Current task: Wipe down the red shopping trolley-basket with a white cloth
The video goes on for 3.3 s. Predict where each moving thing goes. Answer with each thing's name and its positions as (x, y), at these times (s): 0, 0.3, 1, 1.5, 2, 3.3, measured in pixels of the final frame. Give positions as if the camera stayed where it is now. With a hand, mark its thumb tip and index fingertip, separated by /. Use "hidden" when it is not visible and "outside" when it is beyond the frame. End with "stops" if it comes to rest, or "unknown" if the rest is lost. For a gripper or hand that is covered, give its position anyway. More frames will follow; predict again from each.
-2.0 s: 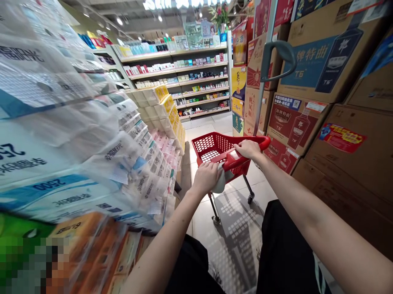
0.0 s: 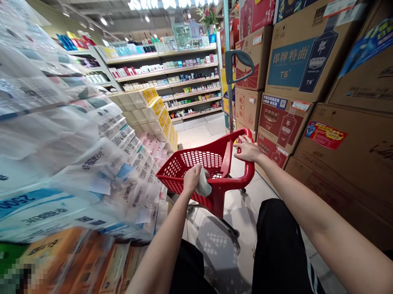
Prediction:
white cloth: (203, 183) (201, 160) (226, 162) (226, 152) (227, 144) (229, 164)
left hand: (201, 164)/(201, 173) (201, 148)/(198, 147) (231, 171)/(230, 160) (232, 157)/(232, 148) (232, 148)/(230, 142) (232, 166)/(230, 162)
right hand: (235, 155)/(233, 145) (231, 152)/(231, 144) (233, 138)/(239, 136) (235, 140)/(240, 134) (237, 139)/(241, 134) (240, 142)/(250, 137)

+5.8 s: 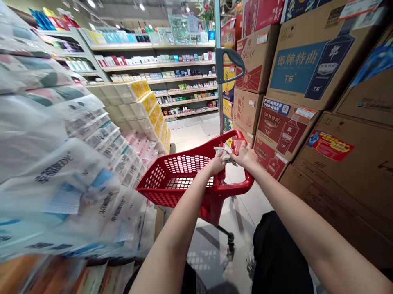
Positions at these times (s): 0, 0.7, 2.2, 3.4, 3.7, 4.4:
white cloth: (223, 154) hidden (241, 193) (228, 195) (219, 194) (217, 194)

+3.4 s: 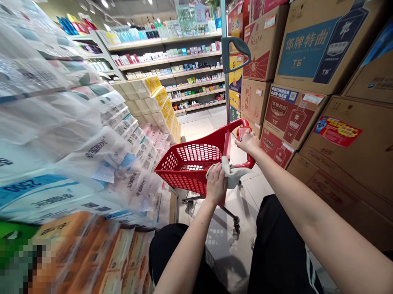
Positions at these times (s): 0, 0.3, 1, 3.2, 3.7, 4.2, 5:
red shopping trolley: (203, 165) (203, 164) (206, 161) (209, 154) (208, 156) (208, 156) (208, 159)
white cloth: (230, 173) (222, 173) (220, 174) hidden (213, 175) (195, 167) (213, 168)
left hand: (227, 177)/(227, 165) (220, 174)/(220, 164) (218, 172)/(217, 164) unknown
right hand: (236, 140)/(250, 129) (234, 140)/(249, 130) (236, 140)/(250, 130) (230, 147)/(232, 157) (233, 149)/(234, 160) (234, 149)/(234, 160) (241, 145)/(242, 154)

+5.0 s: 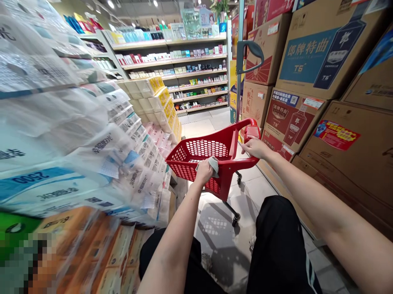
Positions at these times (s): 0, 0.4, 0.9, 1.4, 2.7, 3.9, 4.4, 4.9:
white cloth: (215, 167) (222, 168) (203, 172) (227, 165) (222, 172) (236, 172) (219, 177) (200, 166)
right hand: (243, 146)/(244, 154) (231, 152)/(240, 157) (242, 147)/(248, 149) (238, 153)/(241, 155) (238, 153)/(240, 157) (242, 153)/(245, 156) stops

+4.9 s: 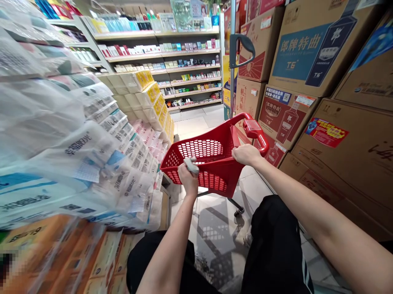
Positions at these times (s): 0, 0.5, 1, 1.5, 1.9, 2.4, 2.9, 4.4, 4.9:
white cloth: (191, 167) (195, 167) (192, 170) (202, 167) (187, 172) (206, 168) (190, 175) (210, 170) (201, 173)
left hand: (193, 169)/(192, 164) (209, 166)/(212, 163) (208, 166)/(211, 164) (217, 164)/(218, 163) (204, 168)/(207, 166) (222, 164)/(223, 162) (208, 171)/(210, 166) (226, 168)/(228, 160) (221, 176)/(220, 162)
right hand: (233, 152)/(237, 155) (235, 152)/(239, 154) (236, 148)/(241, 152) (239, 148)/(244, 153) (239, 148)/(244, 152) (241, 148)/(245, 152) (241, 148)/(245, 152) (240, 146)/(245, 150) (239, 144)/(244, 148)

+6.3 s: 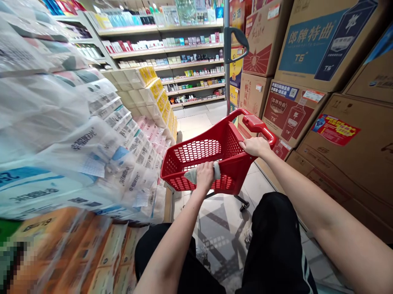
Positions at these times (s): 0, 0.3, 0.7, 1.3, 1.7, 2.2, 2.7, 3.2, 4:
white cloth: (198, 173) (199, 173) (176, 181) (194, 183) (191, 180) (186, 184) (184, 183) (183, 182) (180, 181)
left hand: (212, 169)/(213, 164) (213, 169)/(215, 165) (179, 179)/(181, 175) (205, 169)/(205, 173) (198, 164)/(196, 168) (193, 177)/(191, 178) (187, 169)/(186, 173) (198, 175)/(196, 177) (187, 178)/(188, 176)

